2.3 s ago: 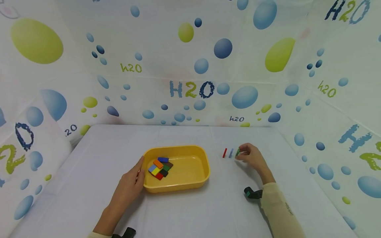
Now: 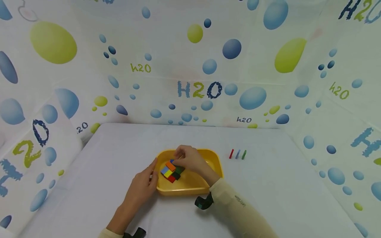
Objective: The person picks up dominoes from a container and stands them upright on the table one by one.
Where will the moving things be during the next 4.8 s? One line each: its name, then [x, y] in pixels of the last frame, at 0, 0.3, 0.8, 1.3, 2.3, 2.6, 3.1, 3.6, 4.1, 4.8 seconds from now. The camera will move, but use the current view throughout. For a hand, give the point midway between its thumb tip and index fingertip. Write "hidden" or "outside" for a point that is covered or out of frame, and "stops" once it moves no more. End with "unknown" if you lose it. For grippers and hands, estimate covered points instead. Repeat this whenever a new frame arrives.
orange domino: [170, 166] [170, 166] [171, 167] [171, 167] [172, 162] [173, 160] [174, 159] [186, 155] [197, 153] [220, 148]
right hand: [169, 159] [168, 162] [166, 165] [164, 166] [166, 164] [167, 163] [168, 160] [180, 157] [191, 154] [214, 150]

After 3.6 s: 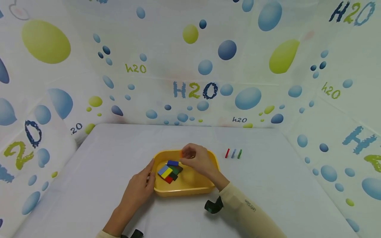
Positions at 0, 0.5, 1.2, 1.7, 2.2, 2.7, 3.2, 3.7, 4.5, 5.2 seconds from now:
orange domino: [182, 154] [193, 152] [217, 147] [225, 153] [228, 156] [229, 159] [228, 159] stops
right hand: [176, 157] [187, 154] [210, 150] [218, 154] [222, 159] [223, 161] [222, 162] [223, 162] [213, 154] [182, 158]

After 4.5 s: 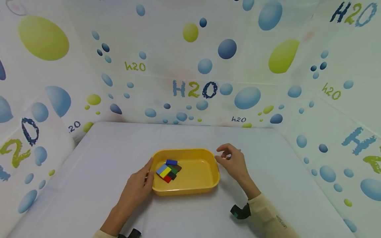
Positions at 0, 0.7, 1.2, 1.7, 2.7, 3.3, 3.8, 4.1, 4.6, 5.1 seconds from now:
yellow domino: [165, 172] [165, 172] [165, 172] [165, 172] [165, 174] [168, 169] [169, 167] [168, 164] [169, 163] [172, 162]
right hand: [212, 154] [181, 158] [166, 162] [163, 168] [160, 176] [163, 173] [164, 170] [163, 168] [164, 166] [168, 167]

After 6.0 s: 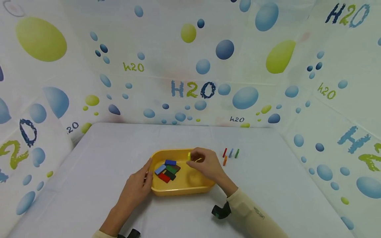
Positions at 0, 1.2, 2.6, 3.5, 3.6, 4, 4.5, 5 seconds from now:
yellow domino: [189, 156] [220, 149] [233, 152] [231, 157] [231, 158] [231, 159] stops
right hand: [183, 160] [212, 151] [226, 154] [225, 160] [225, 160] [225, 161] [226, 161] [228, 158]

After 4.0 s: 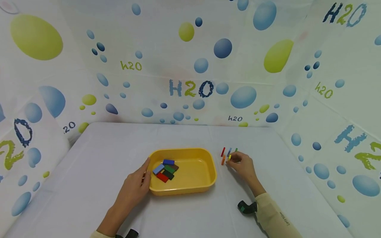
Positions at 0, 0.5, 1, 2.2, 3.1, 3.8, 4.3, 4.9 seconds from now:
right hand: [223, 160] [224, 160] [226, 157] [187, 154] [167, 160] [167, 166] [168, 166] [169, 161]

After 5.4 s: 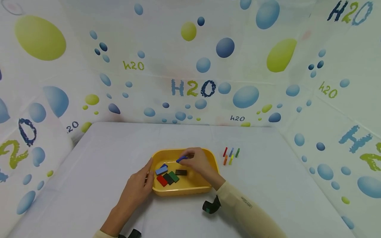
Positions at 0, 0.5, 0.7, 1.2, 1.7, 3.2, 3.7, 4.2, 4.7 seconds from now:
dark blue domino: [182, 159] [188, 160] [190, 159] [202, 155] [214, 151] [242, 153] [241, 155] [239, 156] [237, 157]
right hand: [174, 161] [180, 161] [182, 160] [193, 157] [206, 152] [233, 154] [233, 157] [231, 158] [230, 159]

